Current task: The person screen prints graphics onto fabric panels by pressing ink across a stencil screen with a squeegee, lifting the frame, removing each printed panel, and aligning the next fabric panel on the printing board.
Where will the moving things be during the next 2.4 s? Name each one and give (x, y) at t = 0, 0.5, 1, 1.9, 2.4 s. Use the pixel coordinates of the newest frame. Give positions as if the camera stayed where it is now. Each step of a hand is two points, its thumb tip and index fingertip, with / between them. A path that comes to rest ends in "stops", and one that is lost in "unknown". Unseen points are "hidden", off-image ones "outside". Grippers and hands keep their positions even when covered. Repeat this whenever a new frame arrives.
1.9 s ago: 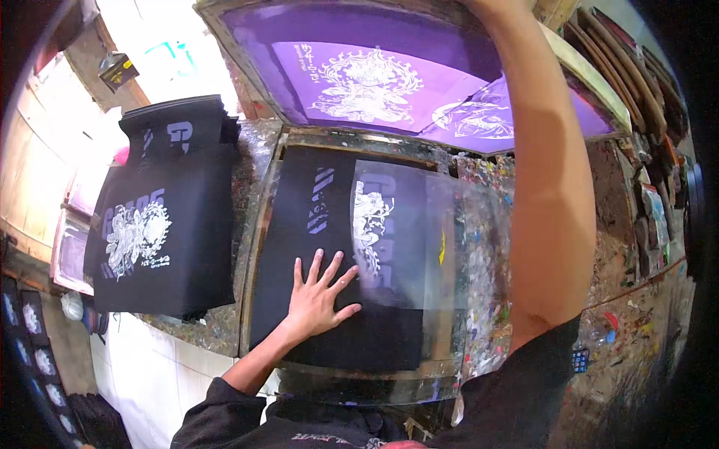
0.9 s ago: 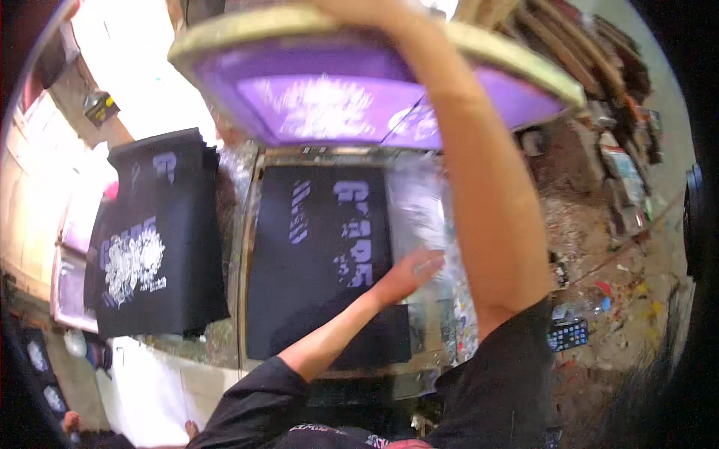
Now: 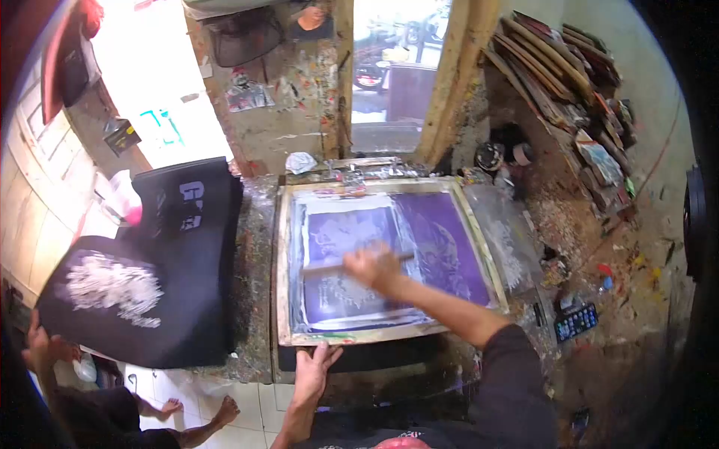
wooden screen frame with purple mesh: (388, 258) (373, 259) (375, 257) (388, 254) (375, 135)
wooden squeegee: (357, 266) (349, 211) (357, 285) (364, 306) (340, 74)
black fabric panel: (359, 357) (359, 357) (359, 357) (359, 357) (350, 280)
left hand: (322, 342)/(323, 337) (325, 342)/(332, 350) (323, 341)/(334, 349) (313, 338)/(316, 334) (298, 198)/(292, 186)
right hand: (347, 268)/(353, 260) (340, 226)/(348, 211) (345, 286)/(356, 273) (342, 319)/(365, 298) (318, 79)/(362, 75)

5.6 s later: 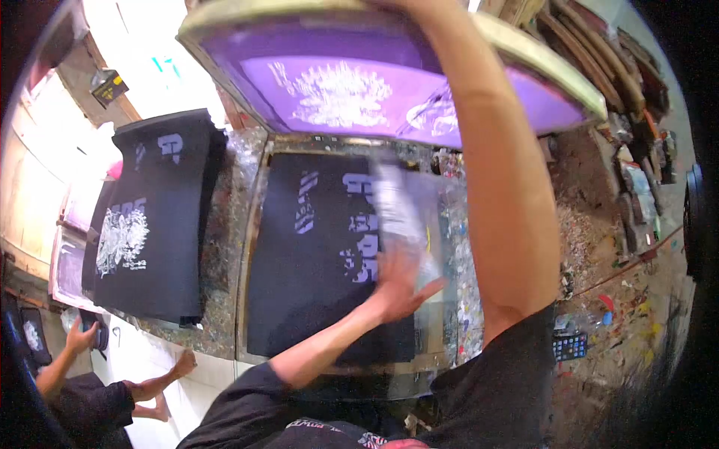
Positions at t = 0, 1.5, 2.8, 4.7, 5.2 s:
wooden screen frame with purple mesh: (388, 84) (357, 235) (326, 145) hidden hidden
wooden squeegee: hidden (338, 290) (312, 57) hidden hidden
transparent alignment film: (410, 224) (401, 236) stops
black fabric panel: (326, 258) (326, 258) (330, 265) (143, 256) (143, 256)
left hand: (440, 281)/(422, 244) (281, 326)/(284, 329) (270, 167)/(269, 153) unknown
right hand: outside (324, 289)/(339, 281) (269, 68)/(351, 80) unknown

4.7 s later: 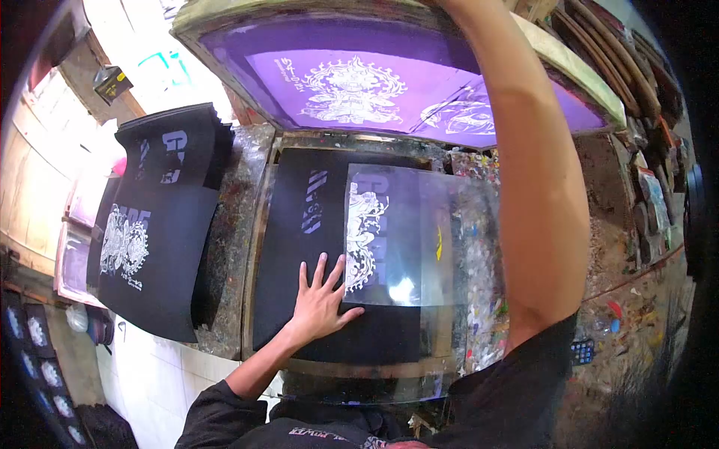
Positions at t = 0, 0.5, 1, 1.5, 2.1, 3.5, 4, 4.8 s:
wooden screen frame with purple mesh: hidden hidden (405, 77) (430, 257) (374, 246) (367, 236) (368, 250) (378, 79)
wooden squeegee: hidden hidden hidden (346, 276) (351, 179) (347, 258) (338, 312) outside
transparent alignment film: (413, 236) (413, 236) (422, 227) (499, 256) stops
black fabric panel: hidden hidden (338, 351) (338, 351) (338, 351) (338, 351) (338, 351) (170, 281)

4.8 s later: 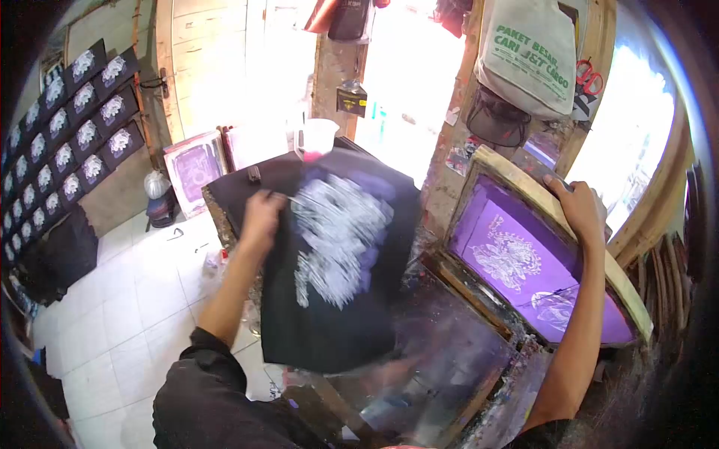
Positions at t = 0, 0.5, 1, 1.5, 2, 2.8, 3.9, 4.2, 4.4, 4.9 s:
wooden screen frame with purple mesh: (534, 258) (539, 257) (545, 253) (535, 249) (544, 282) (529, 252) (546, 274) (553, 282) (556, 279) (541, 275)
wooden squeegee: (558, 185) (561, 186) (560, 192) (560, 197) (559, 192) (556, 185) (560, 199) (559, 208) (558, 214) (559, 214)
black fabric panel: (337, 264) (293, 206) (285, 205) (285, 205) (285, 205) (285, 205) hidden hidden hidden hidden
black fabric panel: (242, 191) (242, 191) (242, 191) (242, 191) (242, 191) (353, 207) (171, 216) (413, 364) (443, 373) (444, 348)
left hand: (284, 193)/(285, 192) (254, 229)/(261, 224) (625, 338)/(637, 285) (613, 347)/(594, 326) (598, 261)/(602, 246) (385, 192)/(399, 179) (268, 156)/(280, 137) (451, 282)/(461, 267) (481, 329)/(484, 318) outside
right hand: (548, 178)/(569, 202) (546, 177)/(568, 205) (544, 180)/(568, 201) (539, 180)/(565, 202) (540, 195)/(561, 212) (543, 181)/(566, 208) (539, 185)/(557, 188) (540, 187)/(557, 205) (538, 197)/(555, 215) (547, 197)/(562, 218)

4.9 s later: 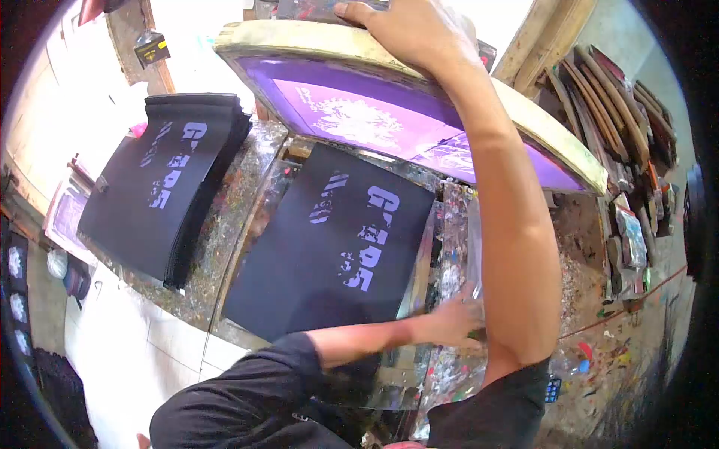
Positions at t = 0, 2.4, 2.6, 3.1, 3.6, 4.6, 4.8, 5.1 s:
wooden screen frame with purple mesh: (399, 112) (410, 98) (425, 109) (384, 262) (359, 246) (358, 248) (357, 242) (352, 124)
wooden squeegee: (388, 22) hidden (386, 23) (323, 281) (348, 189) (314, 301) (315, 292) (349, 65)
transparent alignment film: (473, 258) (394, 247) (437, 254) (507, 274) stops
black fabric panel: (331, 253) (331, 253) (331, 253) (331, 253) (331, 253) (331, 253) (331, 253) (316, 258)
left hand: (480, 345)/(493, 320) (409, 296)/(386, 251) (424, 227)/(436, 221) (262, 313)/(269, 303) (269, 312)/(276, 314) (268, 309)/(276, 322) (254, 306)/(262, 300) (299, 164)/(303, 151)
right hand: (347, 5)/(400, 29) outside (336, 8)/(398, 25) (312, 293)/(321, 273) (335, 197)/(344, 191) (301, 303)/(315, 296) (287, 297)/(321, 289) (313, 78)/(374, 69)

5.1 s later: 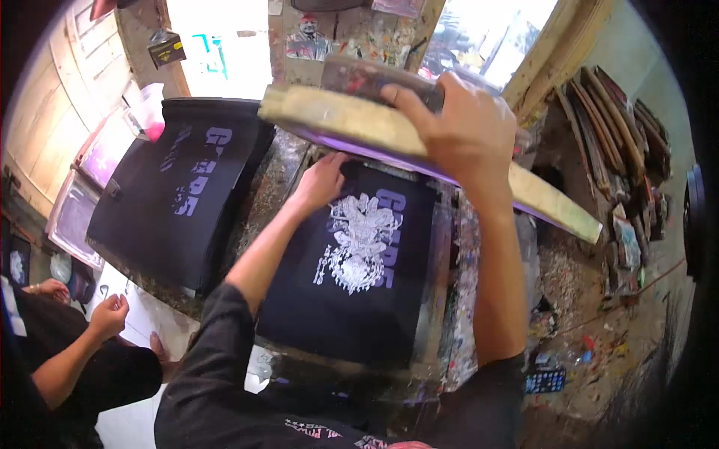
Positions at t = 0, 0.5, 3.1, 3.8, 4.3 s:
wooden screen frame with purple mesh: (421, 152) (439, 133) hidden (410, 262) (371, 245)
wooden squeegee: (421, 99) (442, 50) hidden (367, 282) (376, 193)
black fabric panel: (178, 193) (178, 193) hidden (350, 347) (350, 347)
left hand: (335, 174)/(339, 161) (328, 157)/(327, 145) unknown
right hand: (392, 107)/(439, 103) (409, 38)/(453, 51) unknown

